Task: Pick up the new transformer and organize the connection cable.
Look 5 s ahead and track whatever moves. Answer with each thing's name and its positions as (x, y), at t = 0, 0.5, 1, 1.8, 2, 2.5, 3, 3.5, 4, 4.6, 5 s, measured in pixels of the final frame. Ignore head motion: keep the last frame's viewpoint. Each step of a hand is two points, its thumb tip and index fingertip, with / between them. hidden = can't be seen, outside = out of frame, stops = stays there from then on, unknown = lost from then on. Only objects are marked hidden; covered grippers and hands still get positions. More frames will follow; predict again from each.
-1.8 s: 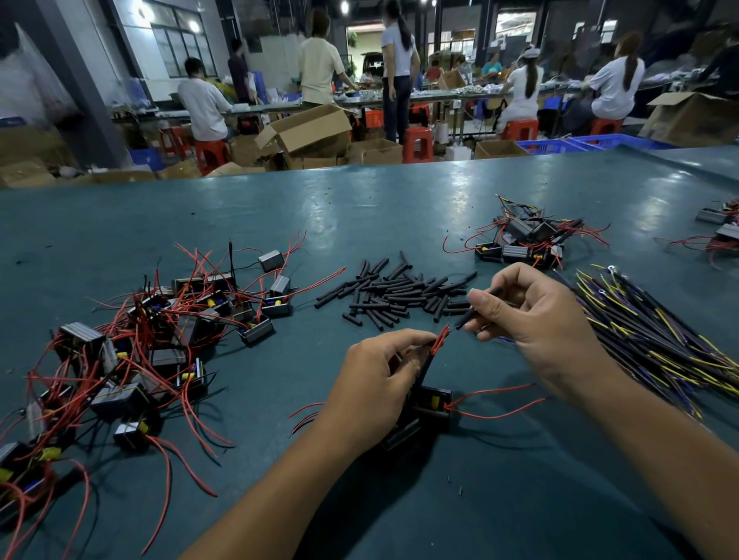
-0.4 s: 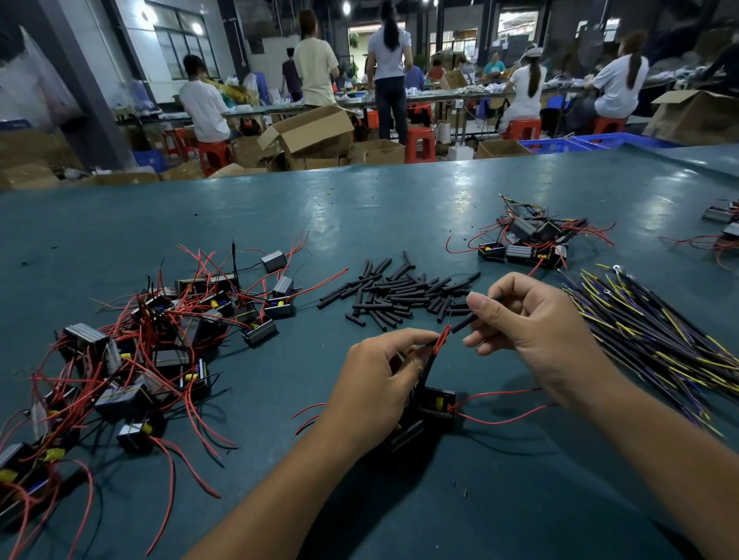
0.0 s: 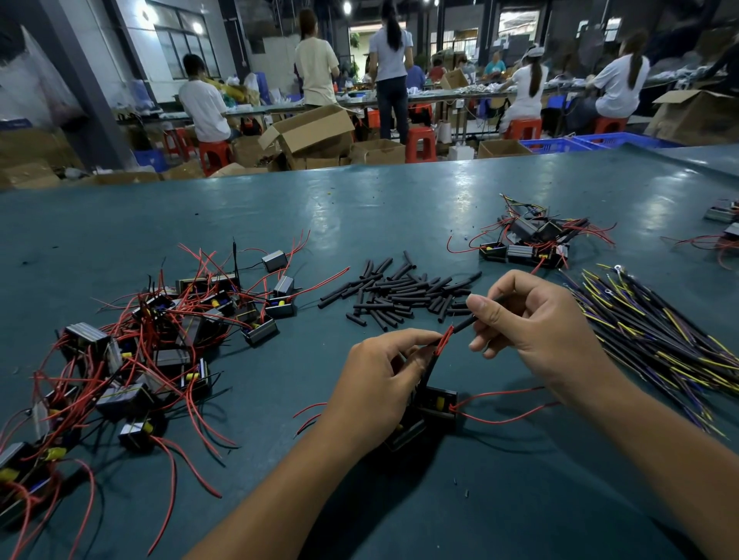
black transformer pair with red wires: (424, 415) (424, 414) (426, 408) (425, 411) (423, 408) (423, 396) (426, 393) (430, 401) (426, 395) stops
short black heat-shrink tube: (466, 322) (465, 326) (445, 336) (430, 352) (430, 352) (431, 345) (425, 350) (425, 349) (436, 351) stops
left hand: (422, 348)/(442, 338) (424, 350)/(443, 338) (432, 360)/(428, 343) (415, 411)/(423, 374) (419, 395)/(421, 370) (423, 404)/(414, 383) (430, 393)/(413, 382) (425, 433)/(422, 390) (428, 417)/(409, 402) (426, 409)/(406, 400) (426, 416)/(413, 395)
right hand: (472, 298)/(487, 308) (464, 306)/(479, 318) (451, 332)/(448, 327) (420, 367)/(427, 369) (430, 366)/(436, 376) (436, 408)/(423, 382) (438, 410)/(434, 379) (447, 419)/(436, 379) (434, 422)/(433, 380) (430, 402)/(454, 398) (431, 405)/(446, 400)

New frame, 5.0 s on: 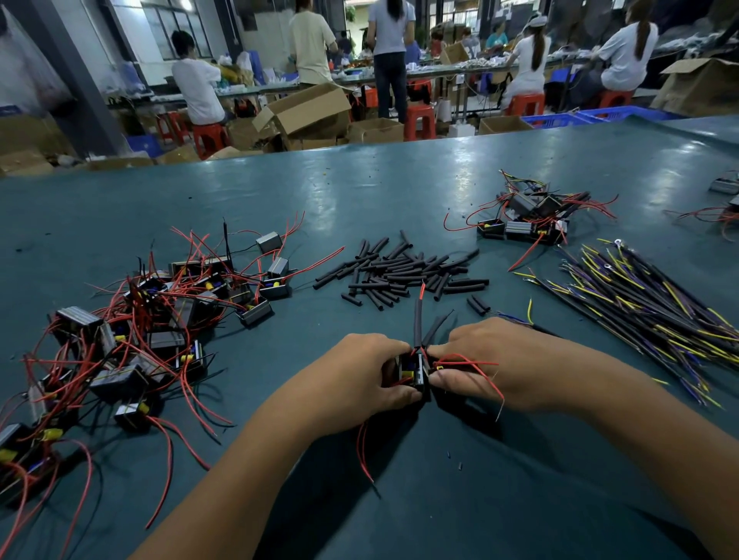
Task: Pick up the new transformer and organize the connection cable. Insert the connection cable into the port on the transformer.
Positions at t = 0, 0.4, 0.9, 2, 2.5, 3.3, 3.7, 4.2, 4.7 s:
black transformer pair with red wires: (420, 371) (424, 368) (427, 366) (428, 368) (435, 368) (388, 367) (382, 365) (381, 360) (399, 364)
black cable with yellow and purple wires: hidden hidden hidden hidden hidden (518, 266) (501, 266) (506, 279) (506, 271)
short black heat-shrink tube: (433, 331) (433, 324) (440, 317) (438, 313) (440, 327) (427, 331) (417, 332) (422, 344) (435, 329)
left hand: (421, 391)/(408, 372) (423, 383)/(414, 342) (425, 335)/(418, 331) (424, 348)/(421, 345) (428, 357)/(431, 345) (411, 361)/(406, 344) (394, 389)/(404, 315) (409, 389)/(410, 300) (456, 355)/(438, 347)
right hand: (425, 379)/(442, 375) (426, 394)/(430, 358) (434, 383)/(425, 355) (594, 285)/(607, 287) (599, 295)/(610, 308) (515, 253)/(518, 260) (496, 265)/(499, 268) (493, 262)/(507, 265) (496, 260)/(504, 259)

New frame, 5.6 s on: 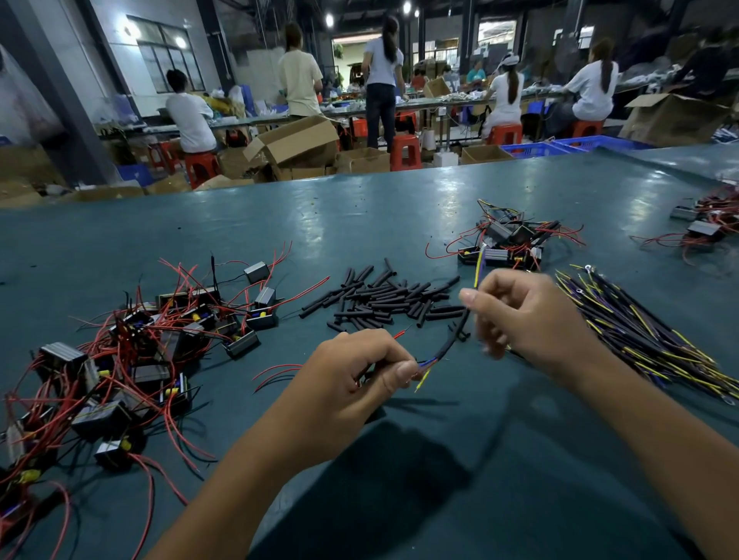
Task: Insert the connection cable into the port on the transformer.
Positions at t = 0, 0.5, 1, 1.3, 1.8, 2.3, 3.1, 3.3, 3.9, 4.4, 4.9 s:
black cable with yellow and purple wires: (465, 314) (471, 338) (470, 344) (474, 337) (471, 355) (485, 378) (489, 373) (488, 372) (484, 355) (473, 366) (502, 341)
left hand: (415, 360)/(413, 382) (398, 337)/(409, 353) (403, 336)/(403, 350) (380, 324)/(383, 336) (395, 336)/(391, 345) (399, 339)/(397, 346) (398, 342)/(394, 351) (393, 343)/(392, 353) (404, 335)/(384, 365) (410, 356)/(410, 372) (352, 318)/(354, 324)
right hand: (460, 296)/(482, 311) (421, 337)/(428, 340) (431, 323)/(433, 335) (435, 319)/(440, 331) (420, 335)/(420, 347) (426, 329)/(407, 316) (428, 363)/(412, 373) (426, 361)/(413, 379) (426, 344)/(424, 348) (435, 332)/(408, 336) (463, 293)/(448, 321)

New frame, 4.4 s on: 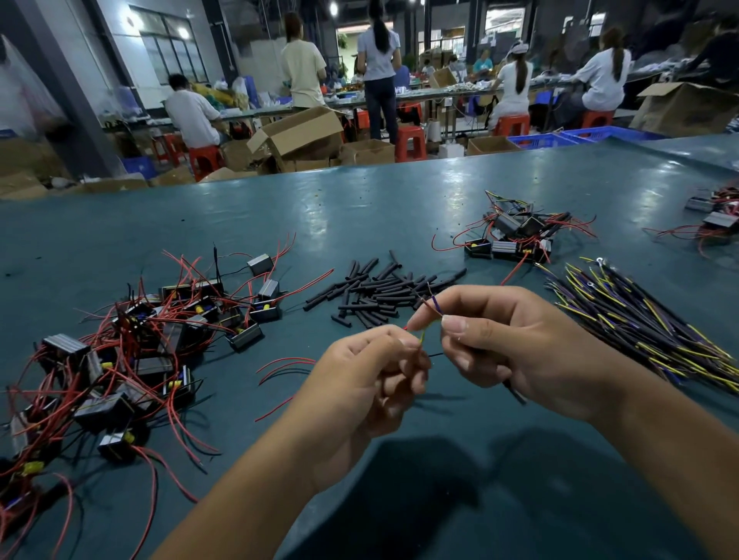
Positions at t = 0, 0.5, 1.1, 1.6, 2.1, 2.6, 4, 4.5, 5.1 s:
black transformer pair with red wires: (370, 398) (370, 398) (360, 398) (355, 408) (360, 420) (385, 437) (382, 416) stops
black cable with yellow and purple wires: (485, 360) (514, 334) (485, 338) (467, 343) (466, 338) (462, 337) (465, 334) (465, 334) (472, 314)
short black heat-shrink tube: (407, 360) (407, 360) (397, 365) (396, 368) (394, 373) (401, 376) (399, 369) (404, 365) (397, 368)
left hand: (419, 350)/(419, 367) (358, 310)/(360, 316) (375, 352)/(374, 350) (368, 365)/(372, 357) (360, 392)/(364, 386) (382, 420)/(389, 414) (381, 406)/(381, 389) (388, 388)/(387, 369) (406, 392)/(407, 378)
right hand: (445, 325)/(417, 328) (474, 285)/(457, 314) (435, 329)/(450, 353) (426, 346)/(441, 355) (421, 342)/(439, 354) (416, 341)/(429, 346) (422, 345)/(433, 348) (423, 342)/(434, 345) (451, 302)/(444, 302)

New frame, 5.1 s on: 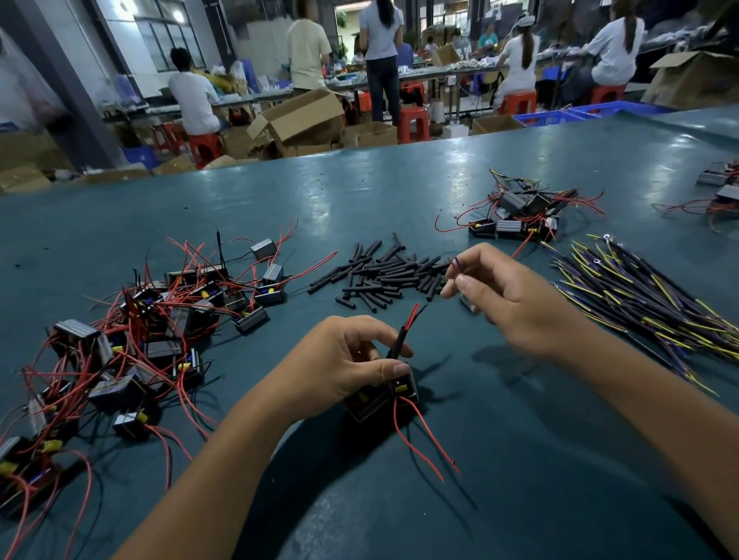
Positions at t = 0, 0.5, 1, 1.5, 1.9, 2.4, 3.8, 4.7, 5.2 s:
black cable with yellow and purple wires: (476, 291) (476, 301) (472, 316) (467, 323) (469, 316) (463, 317) (453, 328) (451, 336) (462, 321)
short black heat-shrink tube: (400, 342) (400, 342) (391, 359) (391, 363) hidden hidden (397, 354) (398, 358) (404, 350)
left hand: (410, 369)/(411, 356) (412, 342)/(413, 336) (408, 324)/(414, 327) (411, 328)/(414, 330) (412, 325)/(413, 333) (411, 321)/(409, 335) (372, 310)/(384, 310) (395, 320)/(389, 342) (406, 317)/(413, 315)
right hand: (454, 280)/(447, 280) (445, 302)/(432, 279) (441, 312)/(421, 300) (433, 316)/(422, 318) (431, 308)/(426, 313) (422, 310)/(419, 319) (414, 322)/(418, 323) (412, 329)/(416, 327) (422, 314)/(426, 317)

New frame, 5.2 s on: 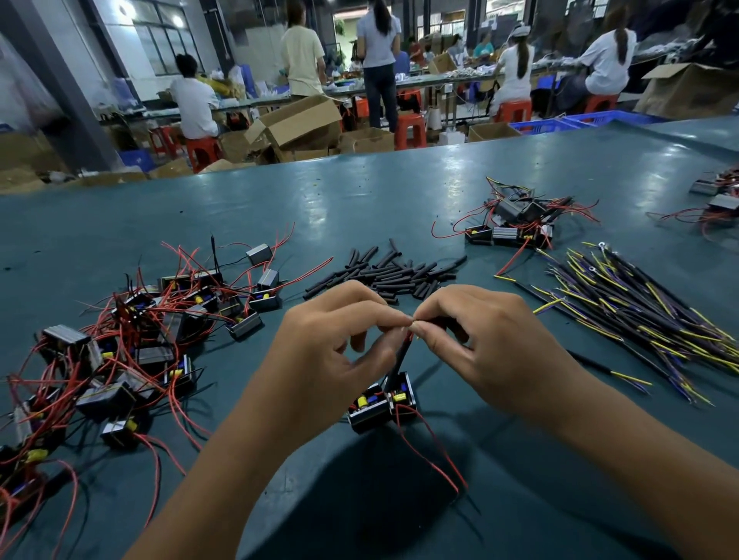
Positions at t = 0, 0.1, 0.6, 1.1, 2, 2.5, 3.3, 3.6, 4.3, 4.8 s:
black cable with yellow and purple wires: (457, 330) (457, 329) (458, 328) (458, 328) (448, 341) (448, 339) (444, 347) (447, 341) stops
left hand: (400, 326)/(408, 323) (388, 318)/(398, 312) (403, 324)/(401, 311) (405, 334)/(413, 315) (398, 329)/(392, 350) (396, 343)/(384, 324) (401, 341)/(392, 365) (383, 342)/(390, 330) (388, 327)/(381, 328) (400, 351)/(390, 355)
right hand: (417, 322)/(421, 326) (417, 324)/(421, 327) (418, 325)/(422, 326) (419, 323)/(421, 326) (408, 337)/(410, 333) (411, 337)/(410, 337) (407, 343)/(407, 340) (411, 340)/(410, 338) (408, 339)/(408, 339) (409, 336)/(414, 336)

